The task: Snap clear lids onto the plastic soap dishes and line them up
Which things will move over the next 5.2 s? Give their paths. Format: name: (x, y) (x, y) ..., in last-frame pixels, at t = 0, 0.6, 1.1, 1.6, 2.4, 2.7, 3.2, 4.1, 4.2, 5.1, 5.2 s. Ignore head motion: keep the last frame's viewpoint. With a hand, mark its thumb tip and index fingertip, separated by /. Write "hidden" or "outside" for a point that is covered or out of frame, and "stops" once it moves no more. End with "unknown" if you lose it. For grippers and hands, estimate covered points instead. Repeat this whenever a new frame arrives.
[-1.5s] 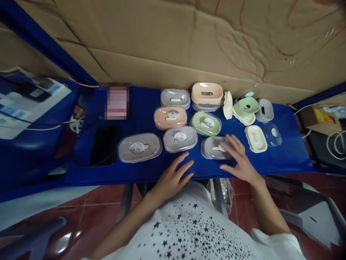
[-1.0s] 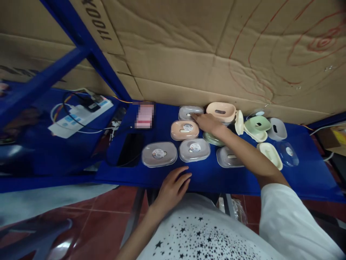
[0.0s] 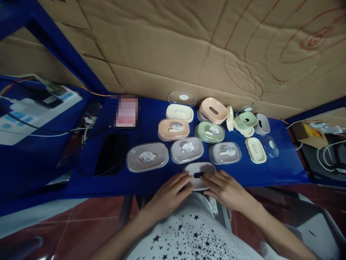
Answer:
gray slotted soap dish: (200, 176) (188, 181) (191, 177) (198, 175) (195, 177) (195, 177) (199, 173) (198, 170) (196, 169) (189, 145) (188, 145)
cream soap dish tray: (180, 113) (179, 113) (212, 169) hidden hidden hidden hidden hidden hidden hidden hidden
clear lid with sticker: (182, 98) (182, 98) (182, 98) (182, 98) (178, 100) (189, 112) (200, 172) (198, 170) (196, 168) (189, 144) (189, 143)
peach slotted soap dish: (214, 110) (214, 110) (214, 110) (214, 110) (214, 110) (214, 110) (214, 110) (214, 110) (214, 110) (215, 171) (211, 176)
left hand: (188, 192)/(193, 189) (180, 197)/(183, 190) (176, 196)/(181, 192) (191, 191)/(195, 186) (190, 191)/(192, 186) (188, 192)/(191, 188) (185, 187)/(189, 175) (190, 183)/(195, 171) (187, 182)/(193, 171) (182, 161)/(185, 149) (184, 169)/(190, 159)
right hand: (205, 192)/(200, 180) (189, 118)/(188, 118) (217, 190)/(209, 187) (210, 191)/(208, 181) (186, 101)/(186, 91) (197, 103)/(193, 103) (203, 187)/(197, 186) (205, 181)/(196, 178) (204, 181)/(194, 177) (222, 185)/(221, 178) (218, 191)/(212, 183)

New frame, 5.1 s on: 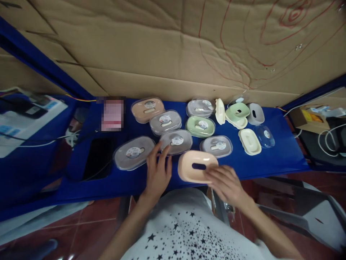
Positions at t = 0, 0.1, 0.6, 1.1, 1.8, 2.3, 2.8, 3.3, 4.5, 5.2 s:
peach slotted soap dish: (198, 167) (197, 171) (184, 167) (165, 171) (185, 170) (183, 170) (183, 168) (185, 167) (181, 160) (182, 156)
cream soap dish tray: (220, 111) (220, 111) (220, 110) (195, 171) hidden hidden hidden hidden hidden hidden
clear lid with sticker: (204, 105) (204, 105) (204, 105) (204, 105) (204, 105) (204, 105) (204, 105) (208, 104) (184, 159) (184, 154)
clear lid with sticker: hidden hidden hidden hidden hidden hidden hidden hidden (200, 109) (219, 114)
left hand: (168, 159)/(169, 147) (170, 167)/(174, 157) (175, 179)/(181, 172) (153, 191)/(154, 178) (184, 183)/(184, 178) (184, 183)/(186, 177) (177, 181)/(181, 170) (179, 179)/(182, 169) (177, 173)/(175, 156) (175, 172)/(178, 162)
right hand: (211, 180)/(205, 173) (208, 186)/(199, 179) (217, 116)/(222, 112) (208, 180)/(200, 181) (215, 122)/(212, 111) (206, 126)/(200, 111) (208, 113)/(207, 93) (207, 112)/(206, 98) (196, 172)/(192, 154) (218, 120)/(219, 109)

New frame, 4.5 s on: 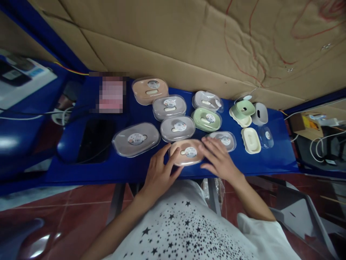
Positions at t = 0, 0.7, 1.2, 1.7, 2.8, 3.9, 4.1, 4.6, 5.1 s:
gray soap dish with clear lid: (223, 141) (223, 141) (223, 141) (223, 141) (223, 141) (223, 141) (232, 140) stops
peach slotted soap dish: (187, 152) (187, 148) (187, 149) (187, 148) (189, 156) (205, 135) (207, 128) stops
clear lid with sticker: (188, 152) (189, 147) (189, 148) (188, 148) hidden (207, 132) (208, 127) stops
gray slotted soap dish: (207, 101) (207, 101) (205, 100) (210, 111) (225, 134) (222, 116) (228, 108) (229, 101) (189, 155)
cream soap dish tray: hidden hidden hidden (202, 124) (198, 135) (181, 163) (186, 158) (189, 157) hidden
clear lid with sticker: (213, 101) (227, 110) (226, 109) stops
left hand: (179, 164)/(180, 148) (178, 163)/(182, 153) (178, 165)/(182, 156) (179, 168)/(181, 159) (191, 145)/(193, 143) (172, 175)/(170, 174) (181, 170)/(178, 170) (179, 167)/(181, 152) (178, 171)/(183, 160)
right hand: (199, 166)/(200, 147) (224, 116)/(227, 105) (211, 108)/(206, 103) (220, 127)/(214, 118) (227, 154)/(226, 141) (214, 143)/(209, 134) (222, 130)/(222, 117) (227, 116)/(226, 105) (191, 169)/(182, 160)

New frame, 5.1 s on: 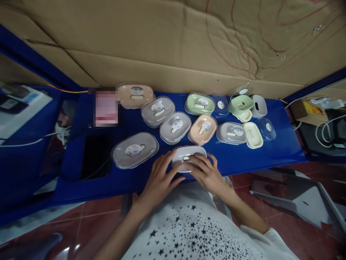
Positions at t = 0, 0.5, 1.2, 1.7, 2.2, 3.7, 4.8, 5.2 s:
clear lid with sticker: (220, 105) (220, 105) (218, 106) (224, 113) (187, 160) (187, 159) stops
left hand: (180, 175)/(184, 164) (181, 170)/(182, 165) (181, 171)/(182, 165) (180, 170)/(180, 157) (180, 170)/(174, 148) (179, 169)/(179, 150) stops
right hand: (193, 171)/(183, 164) (211, 146)/(204, 139) (213, 116)/(214, 102) (219, 128)/(223, 109) (193, 171)/(183, 159) (198, 169)/(184, 165) stops

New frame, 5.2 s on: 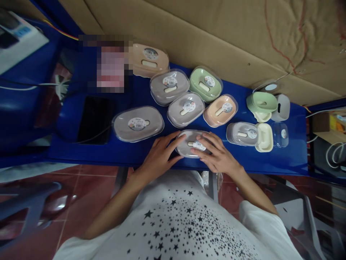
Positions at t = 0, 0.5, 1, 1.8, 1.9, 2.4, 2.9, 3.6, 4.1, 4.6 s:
gray slotted soap dish: (192, 144) (192, 145) (192, 144) (218, 121) stops
clear lid with sticker: (194, 144) (194, 145) (194, 145) (220, 121) stops
green slotted soap dish: (263, 103) (263, 103) (263, 103) (259, 103) (259, 103) (196, 147) (185, 143) (197, 148) (191, 147) (191, 147)
cream soap dish tray: (264, 137) (264, 137) (264, 137) (264, 137) (264, 137) (264, 137) (283, 145) hidden hidden hidden
left hand: (181, 154)/(185, 136) (181, 154)/(186, 136) (185, 157)/(188, 137) (198, 161)/(206, 154) (196, 159)/(204, 152) (186, 160)/(197, 155) (174, 157)/(178, 151) (189, 162)/(193, 156) (184, 159)/(188, 154) (182, 158)/(188, 149)
right hand: (200, 159)/(190, 151) (197, 160)/(190, 153) (197, 159)/(189, 152) (260, 110)/(260, 105) (263, 107)/(260, 105) (203, 163)/(198, 157) (271, 169)/(289, 161) (201, 163)/(201, 151) (262, 122)/(262, 115) (260, 120)/(259, 119)

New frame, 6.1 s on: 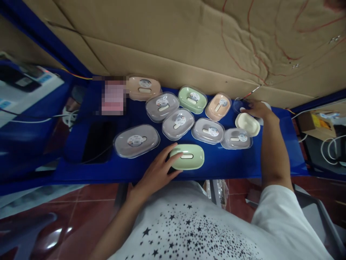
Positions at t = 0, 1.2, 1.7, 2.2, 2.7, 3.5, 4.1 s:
green slotted soap dish: (187, 157) (187, 157) (195, 150) (199, 141) stops
clear lid with sticker: (243, 105) (186, 158) (197, 149) (201, 140) stops
cream soap dish tray: (248, 124) (248, 124) (246, 126) (269, 132) (182, 166) (182, 168) hidden
gray slotted soap dish: (266, 107) (266, 107) (266, 107) (266, 107) (266, 107) (255, 133) (180, 169)
left hand: (179, 169)/(184, 154) (180, 171)/(182, 150) (193, 162)/(190, 146) (199, 157)/(197, 139) (174, 178)/(178, 173) (173, 177)/(173, 160) (173, 181)/(179, 164)
right hand: (241, 104)/(246, 103) (184, 174)/(178, 162) (257, 132)/(252, 127) (259, 148)/(261, 144) (244, 153)/(247, 144) (240, 153)/(244, 143) (202, 177)/(195, 171)

